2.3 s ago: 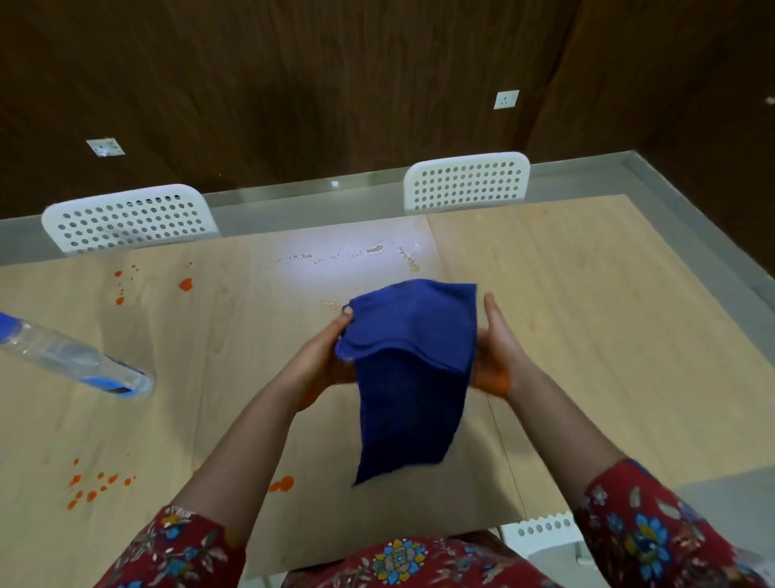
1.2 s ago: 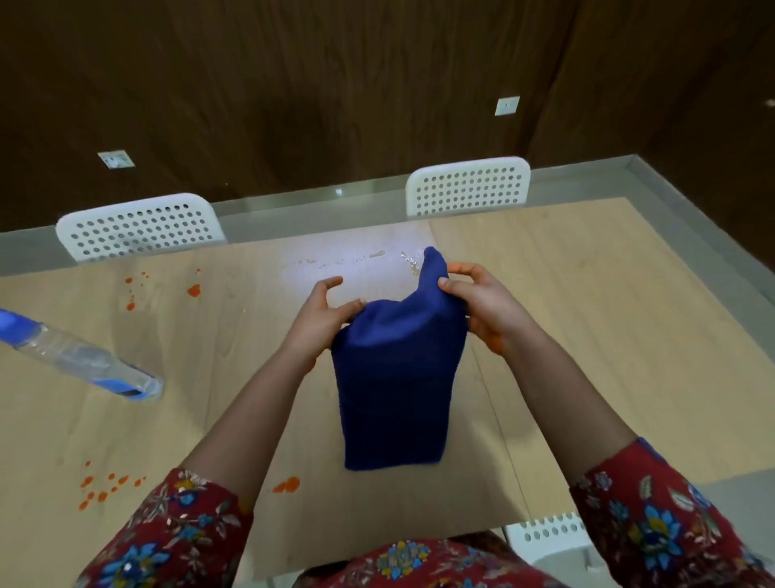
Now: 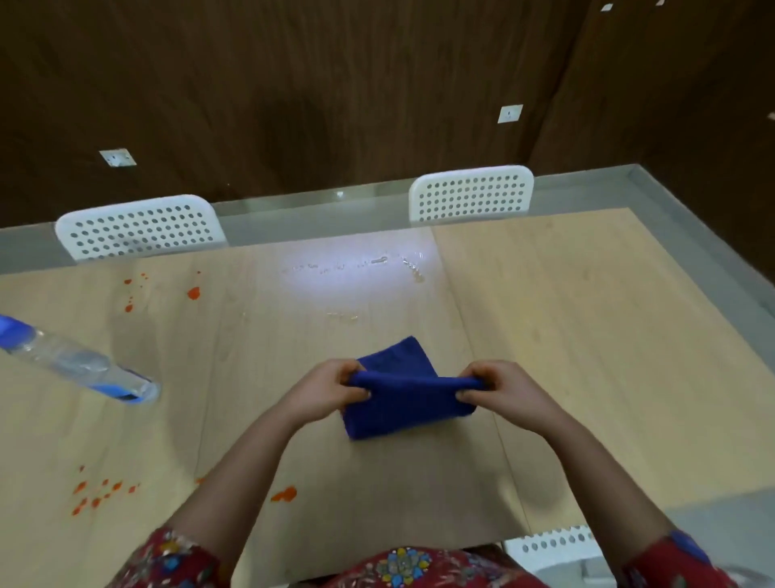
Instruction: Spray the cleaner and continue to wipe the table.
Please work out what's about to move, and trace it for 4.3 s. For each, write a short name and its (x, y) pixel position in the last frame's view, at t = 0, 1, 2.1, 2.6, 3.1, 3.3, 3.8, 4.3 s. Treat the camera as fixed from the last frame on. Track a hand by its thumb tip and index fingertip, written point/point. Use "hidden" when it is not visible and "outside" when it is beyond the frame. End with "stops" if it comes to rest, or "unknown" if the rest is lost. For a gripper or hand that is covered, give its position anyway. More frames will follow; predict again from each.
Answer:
blue cleaning cloth: (406, 393) (456, 315) (452, 259) (431, 249) (391, 258) (351, 293) (321, 295) (292, 267)
left hand: (362, 394)/(365, 390) (425, 279)/(434, 246) (316, 303)/(309, 282) (317, 304)/(311, 284) (249, 318)/(246, 301) (233, 330)/(225, 314) (230, 327)/(220, 313) (227, 327)/(217, 312)
right hand: (461, 396)/(457, 394) (466, 339)/(487, 339) (433, 249)/(441, 234) (410, 240)/(419, 224) (368, 249)/(376, 231) (329, 294)/(321, 276) (303, 303)/(287, 287) (272, 270)/(261, 256)

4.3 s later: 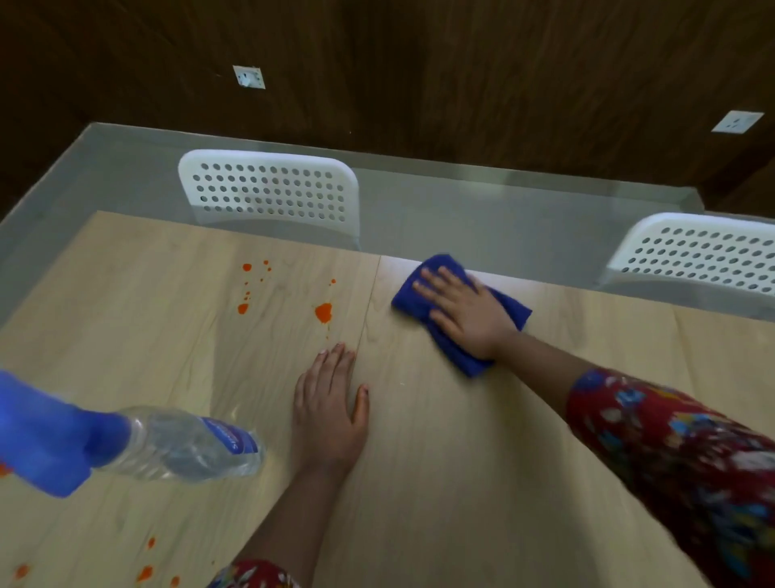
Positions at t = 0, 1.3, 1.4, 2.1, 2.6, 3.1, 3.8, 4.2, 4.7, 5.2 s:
blue cleaning cloth: (460, 314) (572, 333) (628, 339) (700, 462) (654, 434) (555, 397) (402, 474) (410, 462) (555, 549) outside
left hand: (362, 386)/(348, 350) (476, 428)/(472, 389) (506, 443)/(500, 404) (510, 440)/(500, 400) (464, 440)/(468, 399) (333, 450)/(332, 412) (323, 447)/(321, 406) (328, 448)/(327, 408) (511, 541)/(466, 438) (521, 573)/(481, 455)
right hand: (433, 312)/(418, 281) (541, 316)/(548, 287) (598, 320)/(609, 293) (669, 428)/(685, 397) (622, 404)/(637, 372) (520, 373)/(534, 338) (364, 488)/(337, 450) (375, 467)/(357, 422) (510, 537)/(498, 481) outside/(578, 533)

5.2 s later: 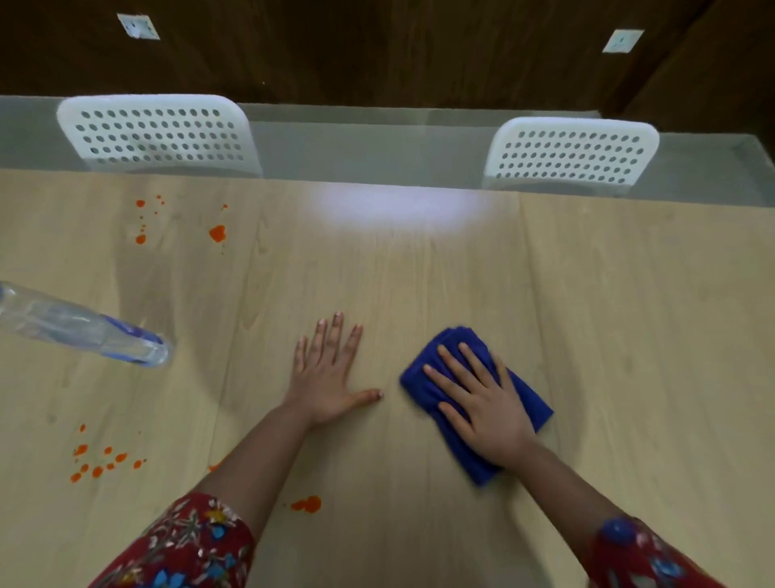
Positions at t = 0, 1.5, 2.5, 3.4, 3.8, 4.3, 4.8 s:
blue cleaning cloth: (475, 402) (507, 475) (490, 408) (463, 487) (454, 551) (329, 399) (354, 378)
left hand: (384, 392)/(356, 321) (354, 525)/(351, 414) (323, 527)/(317, 398) (272, 577)/(226, 467) (203, 501)/(198, 443) (168, 473)/(179, 428) (164, 470)/(176, 426)
right hand: (444, 403)/(432, 364) (474, 450)/(497, 415) (463, 385)/(493, 358) (432, 482)/(426, 436) (420, 544)/(420, 492) (298, 391)/(310, 351) (328, 383)/(315, 348)

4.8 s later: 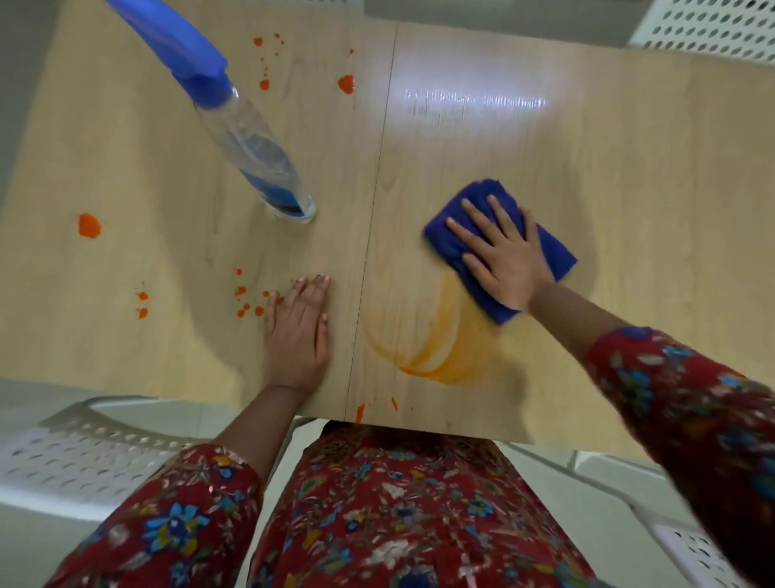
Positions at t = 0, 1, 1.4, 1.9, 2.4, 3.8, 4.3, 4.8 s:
blue cleaning cloth: (498, 250) (396, 365) (389, 375) (403, 353) (500, 329) (524, 378) (727, 381) (637, 365)
left hand: (321, 315)/(324, 279) (316, 316)/(318, 278) (313, 316)/(318, 279) (315, 316)/(317, 280) (316, 316)/(320, 279) (437, 313)/(451, 281) (466, 328)/(478, 299) (462, 328)/(475, 300)
right hand: (469, 253)/(456, 217) (375, 389)/(343, 375) (368, 403)/(337, 391) (385, 375)/(355, 365) (474, 343)/(448, 319) (498, 381)/(478, 351) (699, 363)/(702, 330) (601, 351)/(620, 314)

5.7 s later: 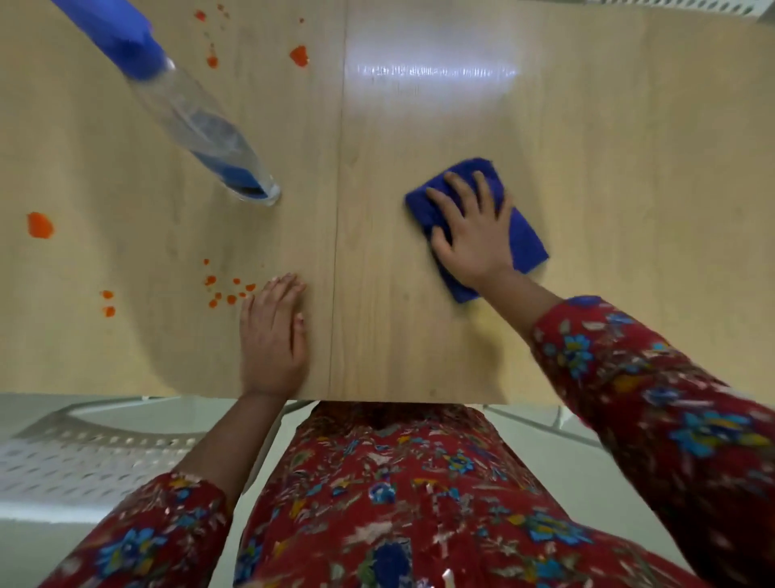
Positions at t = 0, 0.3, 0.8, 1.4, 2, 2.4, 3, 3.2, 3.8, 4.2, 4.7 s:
blue cleaning cloth: (475, 228) (418, 334) (410, 276) (560, 170) (450, 143) (408, 122) (482, 233) (487, 228) stops
clear spray bottle with blue nozzle: (182, 109) (182, 109) (182, 109) (182, 109) (182, 109) (182, 109) (182, 109) (193, 118) (197, 110) (205, 159) (193, 154)
left hand: (296, 314)/(298, 285) (295, 311)/(295, 283) (322, 289)/(321, 257) (346, 164)/(331, 132) (347, 160)/(332, 133) (342, 162)/(332, 132) (304, 215)/(294, 182) (243, 176)/(177, 144) (180, 42)/(135, 11) outside/(182, 10) outside/(207, 32)
right hand: (433, 229)/(433, 193) (393, 358)/(362, 346) (373, 294)/(348, 271) (523, 140)/(537, 112) (412, 125)/(406, 92) (370, 107)/(368, 74) (430, 208)/(461, 175) (355, 222)/(383, 168) (328, 216)/(359, 151) (313, 193)/(369, 125) (314, 194)/(368, 127)

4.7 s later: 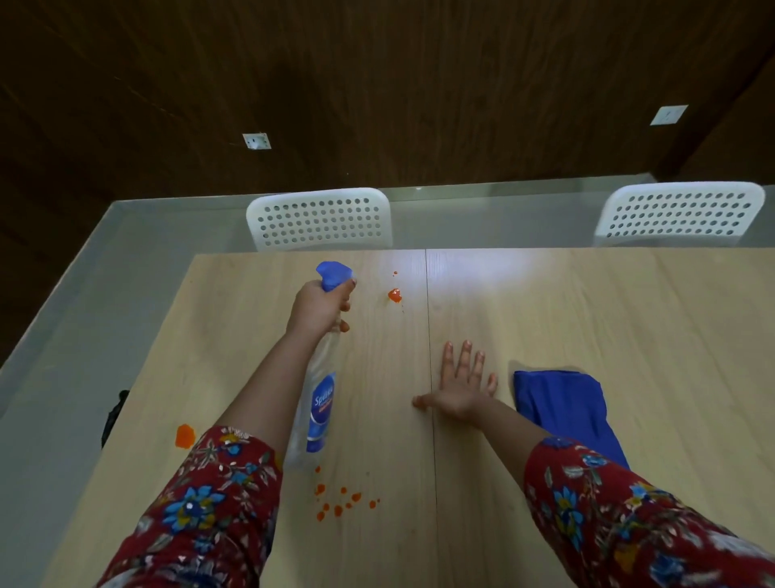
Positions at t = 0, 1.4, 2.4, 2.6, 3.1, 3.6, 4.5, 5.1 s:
clear spray bottle with blue nozzle: (318, 373) (214, 451) (203, 558) outside outside outside outside outside
left hand: (351, 280)/(346, 297) (233, 319)/(234, 351) (217, 400)/(219, 425) (158, 430)/(164, 460) (137, 473)/(143, 504) (306, 503)/(305, 532) (125, 568)/outside (139, 492)/(166, 514)
right hand: (411, 401)/(451, 343) (410, 404)/(450, 345) (400, 425)/(416, 374) (384, 456)/(396, 396) (392, 466)/(397, 398) (402, 455)/(400, 405) (406, 471)/(401, 407) (389, 467)/(380, 430)

